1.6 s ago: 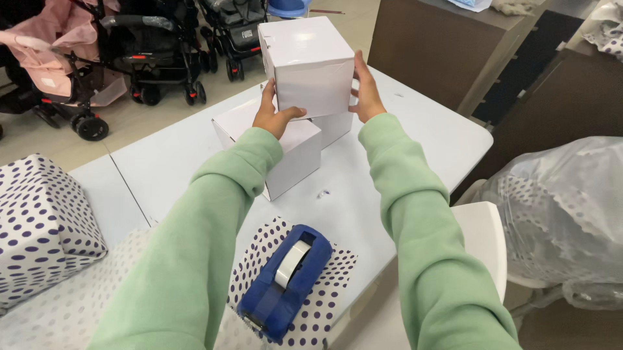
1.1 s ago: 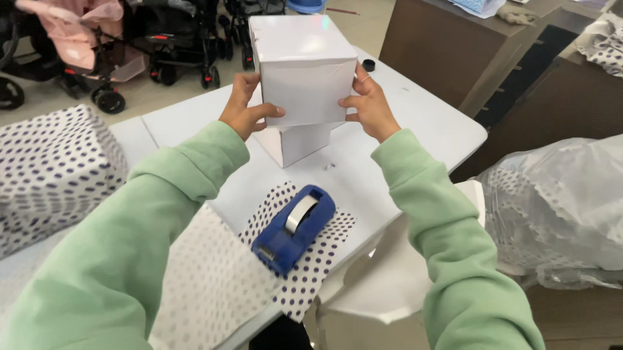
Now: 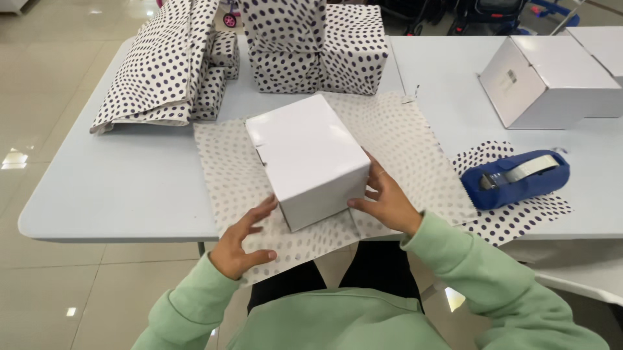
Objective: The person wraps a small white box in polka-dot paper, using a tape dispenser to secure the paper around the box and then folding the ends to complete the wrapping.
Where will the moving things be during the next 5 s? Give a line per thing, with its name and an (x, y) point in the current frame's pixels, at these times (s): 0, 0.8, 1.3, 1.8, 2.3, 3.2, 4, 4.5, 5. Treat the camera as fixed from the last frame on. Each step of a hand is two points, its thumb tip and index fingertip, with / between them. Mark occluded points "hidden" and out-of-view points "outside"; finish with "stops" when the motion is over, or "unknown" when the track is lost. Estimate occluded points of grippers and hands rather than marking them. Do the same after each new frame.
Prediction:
small white cardboard box: (308, 160) (312, 149) (311, 146) (376, 140) (386, 129) (336, 141) (338, 134) (340, 139) (341, 142)
polka-dot wrapping paper sheet: (321, 180) (297, 184) (278, 165) (291, 172) (301, 182) (315, 180) (317, 156) (303, 166) (306, 136)
left hand: (281, 258)/(277, 205) (220, 179)/(225, 159) (183, 156)/(199, 148) (167, 160)/(167, 125) (341, 259)/(351, 218) (301, 214)/(293, 210) (312, 221)/(290, 168) (182, 203)/(160, 224) (275, 150)/(245, 164)
right hand: (346, 205)/(363, 147) (334, 200)/(332, 169) (321, 192)/(328, 156) (397, 185)/(388, 170) (388, 191)/(408, 157) (341, 192)/(345, 158) (341, 187)/(347, 156) (341, 187)/(351, 158) (344, 193)/(353, 158)

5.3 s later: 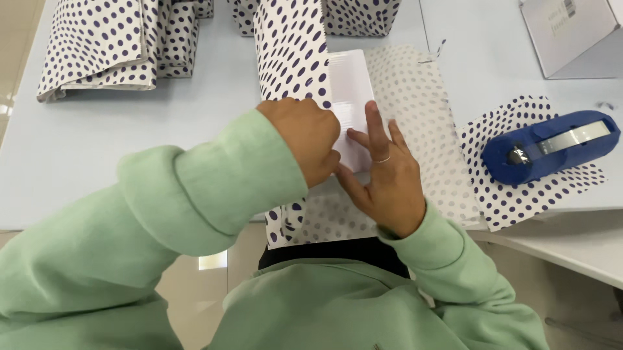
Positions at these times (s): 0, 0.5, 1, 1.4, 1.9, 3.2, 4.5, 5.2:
small white cardboard box: (346, 102) (347, 87) (360, 106) (360, 105) (357, 111) hidden hidden (322, 127)
polka-dot wrapping paper sheet: (297, 87) (307, 128) (313, 118) (314, 119) (319, 131) (331, 139) (323, 134) (283, 149)
left hand: (326, 150)/(307, 151) (295, 141)/(296, 101) (301, 150)/(305, 109) (297, 147)/(304, 107) (327, 129)/(314, 107) (345, 126)/(331, 136) (324, 157)/(314, 98) (200, 228)/(132, 152)
right hand: (334, 164)/(375, 111) (346, 144)/(331, 141) (454, 174)/(488, 158) (459, 173)/(486, 161) (361, 202)/(369, 196) (383, 260)/(395, 235) (351, 103)/(368, 68) (425, 237)/(504, 188)

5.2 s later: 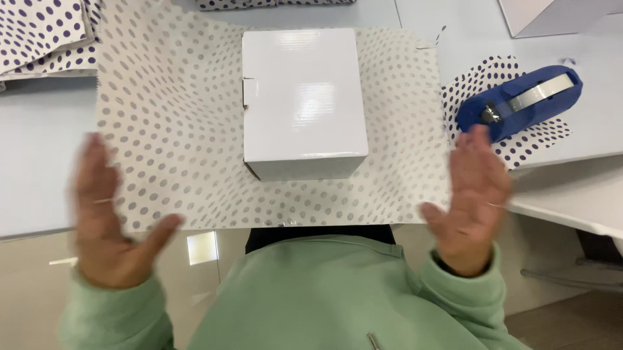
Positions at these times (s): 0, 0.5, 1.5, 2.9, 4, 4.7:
small white cardboard box: (304, 101) (303, 93) (290, 85) (332, 97) (323, 36) (321, 72)
polka-dot wrapping paper sheet: (263, 131) (263, 131) (263, 131) (278, 84) (280, 97) (277, 100)
left hand: (187, 220)/(98, 145) (284, 197)/(258, 146) (273, 185)/(237, 125) (336, 149)/(326, 154) (281, 40)/outside (292, 102)/(282, 50)
right hand: (416, 202)/(489, 145) (347, 160)/(359, 131) (326, 164)/(353, 116) (280, 22)/outside (268, 120)/outside (318, 88)/(340, 37)

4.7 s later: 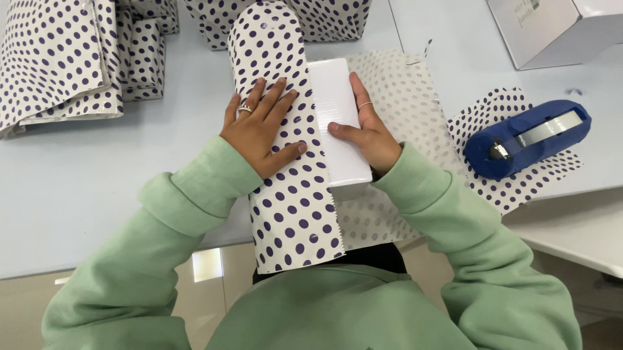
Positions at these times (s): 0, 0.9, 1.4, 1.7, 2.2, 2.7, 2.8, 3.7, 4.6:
small white cardboard box: (336, 117) (332, 126) (322, 136) (308, 123) (292, 94) hidden hidden hidden hidden
polka-dot wrapping paper sheet: (290, 141) (294, 147) (298, 159) (295, 162) (295, 157) (272, 163) (255, 173) (253, 156) (255, 166)
left hand: (306, 145)/(296, 94) (300, 152)/(297, 104) (298, 158)/(292, 112) (297, 152)/(316, 93) (302, 151)/(305, 137) (280, 161)/(286, 149) (263, 174)/(268, 161) (276, 176)/(230, 109) (268, 189)/(252, 137)
right hand: (332, 130)/(352, 79) (415, 152)/(455, 118) (434, 178)/(444, 164) (344, 177)/(333, 154) (365, 86)/(337, 51) (289, 50)/(277, 68) (259, 71)/(234, 82) (247, 143)/(236, 89) (232, 156)/(232, 82)

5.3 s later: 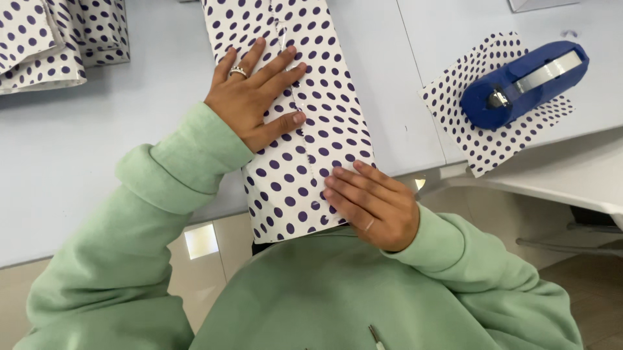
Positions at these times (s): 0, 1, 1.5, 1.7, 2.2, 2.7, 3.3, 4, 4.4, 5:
polka-dot wrapping paper sheet: (297, 112) (305, 129) (307, 123) (314, 125) (320, 124) (328, 142) (330, 145) (332, 139) (333, 145) (318, 122)
left hand: (303, 117)/(305, 65) (306, 128)/(313, 77) (301, 120)/(309, 72) (312, 121)/(317, 75) (325, 121)/(325, 76) (335, 116)/(327, 71) (328, 91)/(296, 77) (311, 92)/(277, 100) (306, 89)/(289, 94) (303, 112)/(331, 87)
right hand: (329, 199)/(325, 193) (343, 202)/(341, 210) (444, 153)/(389, 118) (406, 130)/(349, 113) (457, 144)/(453, 133) (395, 195)/(395, 203) (444, 135)/(384, 111) (388, 128)/(374, 80) (369, 144)/(354, 99) (529, 118)/(514, 107)

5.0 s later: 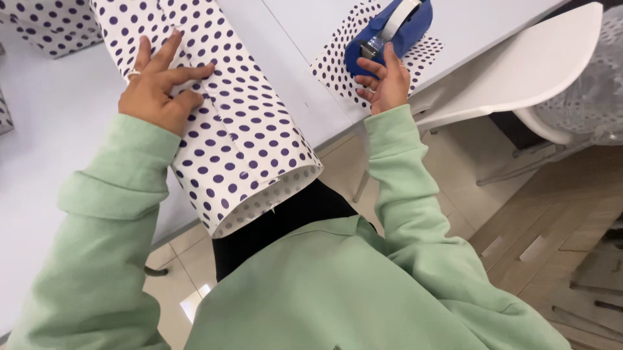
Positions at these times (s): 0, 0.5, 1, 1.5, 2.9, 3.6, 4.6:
polka-dot wrapping paper sheet: (214, 102) (214, 85) (233, 57) (231, 56) (222, 65) (229, 66) (226, 58)
left hand: (195, 96)/(213, 68) (205, 83)/(223, 59) (226, 62)/(247, 40) (235, 50)/(247, 37) (243, 73)/(225, 29) (250, 86)/(230, 28) (156, 56)/(162, 39)
right hand: (389, 44)/(385, 46) (395, 48)/(387, 48) (407, 66)/(388, 74) (388, 69)/(371, 74) (229, 53)/(233, 30) (240, 71)/(257, 55) (280, 32)/(263, 36)

